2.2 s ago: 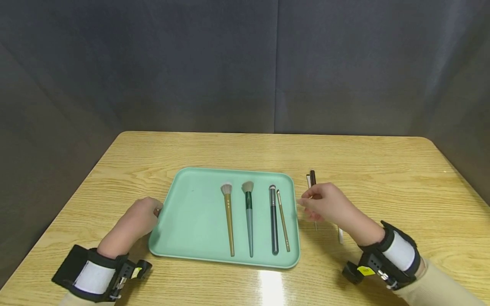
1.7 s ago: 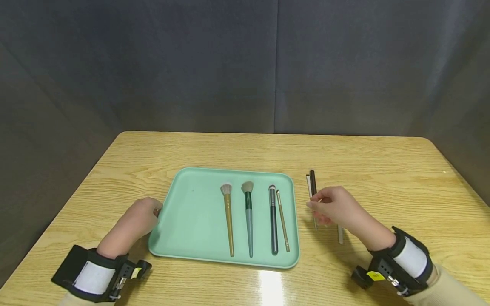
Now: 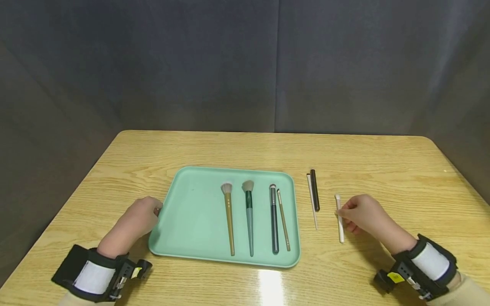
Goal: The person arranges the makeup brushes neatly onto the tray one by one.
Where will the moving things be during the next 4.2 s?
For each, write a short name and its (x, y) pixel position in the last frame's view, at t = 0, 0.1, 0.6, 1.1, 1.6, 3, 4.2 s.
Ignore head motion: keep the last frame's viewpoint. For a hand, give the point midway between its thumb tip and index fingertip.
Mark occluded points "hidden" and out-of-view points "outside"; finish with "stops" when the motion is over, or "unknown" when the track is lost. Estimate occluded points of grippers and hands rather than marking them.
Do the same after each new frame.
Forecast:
short white makeup brush: (340, 218) (340, 218) (343, 217) (346, 217) (340, 215) (314, 213) (281, 213)
right hand: (336, 212) (336, 212) (337, 211) (340, 207) (332, 206) (308, 204) (278, 203)

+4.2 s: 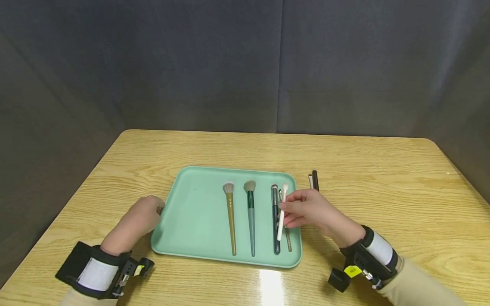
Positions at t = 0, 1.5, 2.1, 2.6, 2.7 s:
short white makeup brush: (283, 212) (258, 220) (243, 222) (230, 219) (228, 219)
right hand: (279, 204) (256, 212) (242, 214) (230, 213) (228, 213)

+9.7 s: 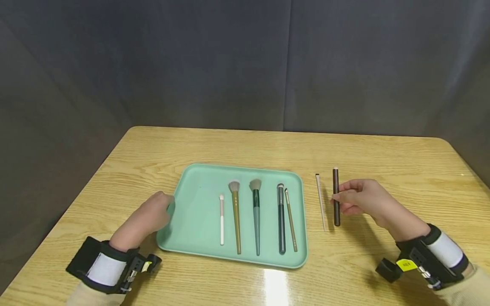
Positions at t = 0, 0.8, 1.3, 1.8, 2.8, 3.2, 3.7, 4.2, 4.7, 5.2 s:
thick dark brown makeup brush: (336, 196) (329, 194) (316, 195) (308, 197) (295, 198) (292, 198) (287, 200) (286, 202) (281, 202) (275, 204)
right hand: (330, 192) (323, 189) (312, 190) (304, 192) (293, 194) (289, 194) (285, 196) (283, 197) (280, 197) (274, 199)

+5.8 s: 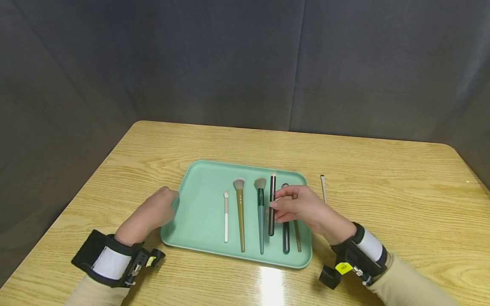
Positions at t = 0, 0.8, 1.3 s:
thick dark brown makeup brush: (272, 205) (259, 208) (251, 209)
right hand: (271, 199) (260, 202) (252, 203)

